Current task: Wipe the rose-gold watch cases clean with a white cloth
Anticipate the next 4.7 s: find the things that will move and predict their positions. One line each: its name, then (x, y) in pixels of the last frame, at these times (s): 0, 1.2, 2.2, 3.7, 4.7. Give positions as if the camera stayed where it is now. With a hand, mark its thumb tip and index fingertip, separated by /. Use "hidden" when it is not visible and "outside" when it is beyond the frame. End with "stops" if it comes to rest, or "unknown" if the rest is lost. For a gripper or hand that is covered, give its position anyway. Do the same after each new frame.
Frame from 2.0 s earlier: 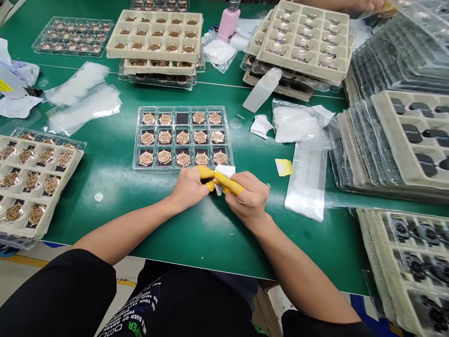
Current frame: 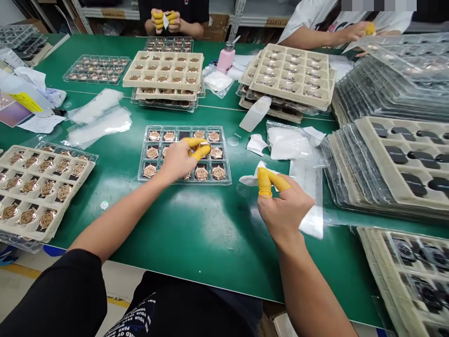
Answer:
white wiping cloth: (253, 177) (232, 195) (226, 187) (230, 185) (226, 191)
rose-gold watch case: (196, 149) (183, 138) stops
rose-gold watch case: (169, 137) (218, 186) (213, 187) (218, 184) (217, 182)
left hand: (206, 150)/(204, 145) (225, 195)/(222, 189) (219, 193)/(221, 189) (216, 192)/(219, 185) (222, 190)/(216, 181)
right hand: (260, 178)/(257, 175) (241, 185)/(239, 178) (235, 193)/(222, 185) (236, 192)/(224, 186) (230, 191)/(226, 188)

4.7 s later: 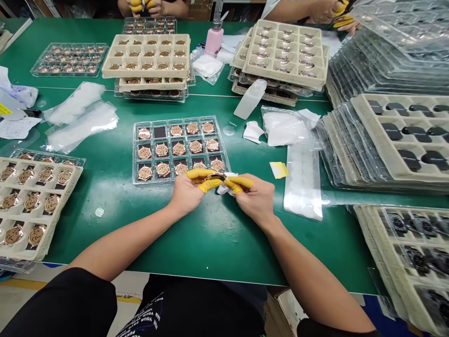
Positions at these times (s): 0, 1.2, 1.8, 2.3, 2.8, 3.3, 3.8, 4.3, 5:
white wiping cloth: (226, 183) (240, 170) (248, 180) (255, 181) (249, 182) (250, 173) (256, 92) (268, 87) (229, 183)
rose-gold watch case: (216, 176) (213, 175) (159, 133) stops
rose-gold watch case: (144, 134) (144, 134) (144, 134) (143, 136) (141, 135) (149, 130) (215, 189) stops
left hand: (222, 184)/(215, 175) (221, 183)/(215, 169) (160, 132)/(160, 125) (145, 141)/(142, 129) (144, 140)/(139, 131) (157, 130)/(156, 128) (224, 193)/(224, 188) (221, 190)/(222, 184) (220, 193)/(220, 186)
right hand: (229, 183)/(225, 181) (245, 173)/(245, 169) (250, 176)/(255, 168) (254, 175)/(254, 166) (247, 180)/(246, 168) (256, 167)/(257, 159) (250, 101)/(253, 88) (267, 88)/(270, 78) (228, 187)/(217, 183)

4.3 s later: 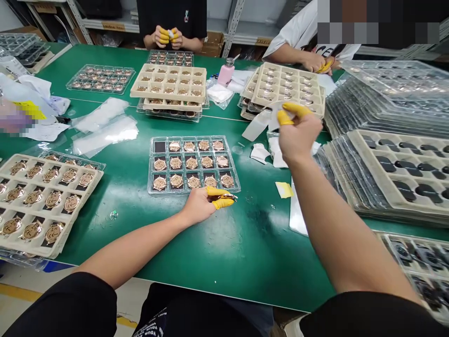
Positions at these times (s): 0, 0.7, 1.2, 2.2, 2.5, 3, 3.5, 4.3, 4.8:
white wiping cloth: (276, 116) (240, 197) (239, 197) (245, 195) (240, 192) (245, 190) (226, 200) (239, 192) (234, 192)
rose-gold watch case: (225, 197) (225, 200) (226, 198) (225, 196) (224, 196) (217, 191) (213, 200) (222, 190) (221, 194)
left hand: (232, 204)/(233, 198) (231, 206)/(231, 200) (229, 201)/(231, 196) (227, 201)/(228, 195) (231, 201)/(228, 194) (227, 197)/(223, 190) (219, 203)/(226, 201) (229, 195)/(221, 189) (224, 203)/(226, 196)
right hand: (276, 117)/(278, 109) (239, 201)/(229, 196) (242, 199)/(233, 194) (245, 198)/(236, 195) (248, 191)/(247, 185) (249, 197)/(248, 192) (236, 203)/(224, 199) (237, 195)/(232, 190) (237, 198)/(225, 193)

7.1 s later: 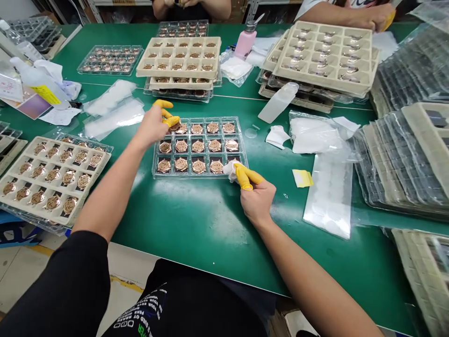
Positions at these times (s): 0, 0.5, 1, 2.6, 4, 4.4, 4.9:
white wiping cloth: (231, 170) (261, 173) (277, 170) (263, 178) (266, 178) (265, 172) (274, 169)
rose-gold watch case: (197, 128) (197, 128) (197, 128) (25, 162) stops
rose-gold watch case: (182, 128) (182, 128) (182, 128) (13, 178) (7, 177) stops
rose-gold watch case: (173, 125) (166, 132) (166, 132) outside hidden outside hidden
clear plastic tray of watch cases: (198, 147) (198, 147) (198, 147) (44, 172) (43, 167) stops
beige tray of watch cases: (180, 56) (180, 56) (180, 56) (180, 56) (171, 66) (167, 132) (201, 162)
rose-gold watch case: hidden hidden hidden hidden hidden (207, 129) (239, 176)
left hand: (177, 125)/(178, 114) (156, 131)/(152, 126) (158, 168)/(150, 163) (19, 206)/outside (138, 80)/(157, 83) (127, 123)/(128, 118) (231, 123)/(229, 123)
right hand: (237, 175)/(234, 169) (272, 168)/(276, 165) (274, 158)/(289, 159) (267, 175)/(266, 165) (268, 169)/(261, 162) (271, 164)/(266, 156) (282, 164)/(283, 149)

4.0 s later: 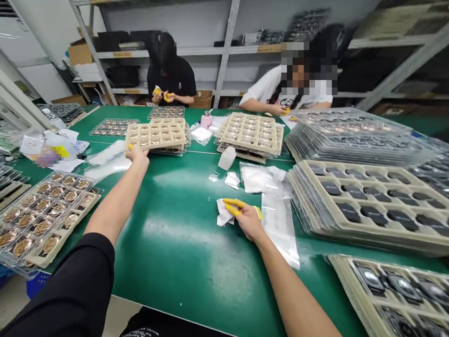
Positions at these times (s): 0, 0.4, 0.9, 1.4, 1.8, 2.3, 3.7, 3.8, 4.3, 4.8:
white wiping cloth: (225, 213) (226, 208) (232, 206) (242, 199) (231, 209) (230, 208) (226, 207) (224, 208) (233, 200) (204, 216)
beige tray of watch cases: (156, 135) (153, 176) (179, 200) (179, 194) (174, 181) (164, 174) stops
rose-gold watch case: hidden (184, 174) (211, 212) (207, 214) (196, 201) (197, 203) (168, 190) (176, 198) (194, 208) (194, 209)
left hand: (132, 143)/(146, 144) (121, 170)/(122, 166) (199, 170)/(198, 170) (199, 218)/(196, 212) (198, 201)/(193, 194) (198, 202)/(194, 197) (167, 194)/(171, 194) (182, 198)/(180, 196) (200, 214)/(198, 208) (195, 213)/(198, 209)
right hand: (224, 205)/(222, 200) (227, 201)/(226, 195) (235, 201)/(237, 189) (246, 196)/(245, 193) (234, 200)/(235, 199) (227, 204)/(229, 200) (227, 202)/(229, 198) (225, 202)/(227, 198) (234, 192)/(238, 192) (207, 210)/(206, 203)

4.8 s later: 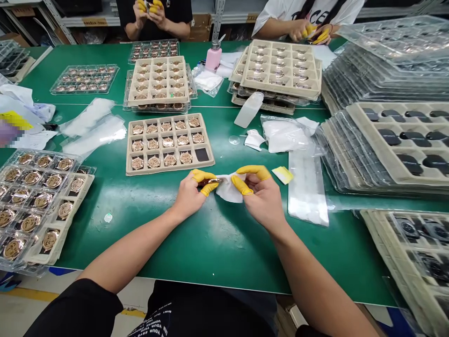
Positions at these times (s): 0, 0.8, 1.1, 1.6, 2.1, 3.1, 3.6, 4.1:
white wiping cloth: (229, 188) (225, 177) (220, 179) (223, 179) (221, 178) (230, 176) (221, 180) (225, 177)
right hand: (234, 181)/(231, 173) (232, 185)/(217, 180) (226, 185)/(213, 182) (228, 183)/(217, 181) (231, 186)/(216, 179) (237, 171)/(233, 171) (224, 178)/(225, 172) (228, 182)/(221, 179)

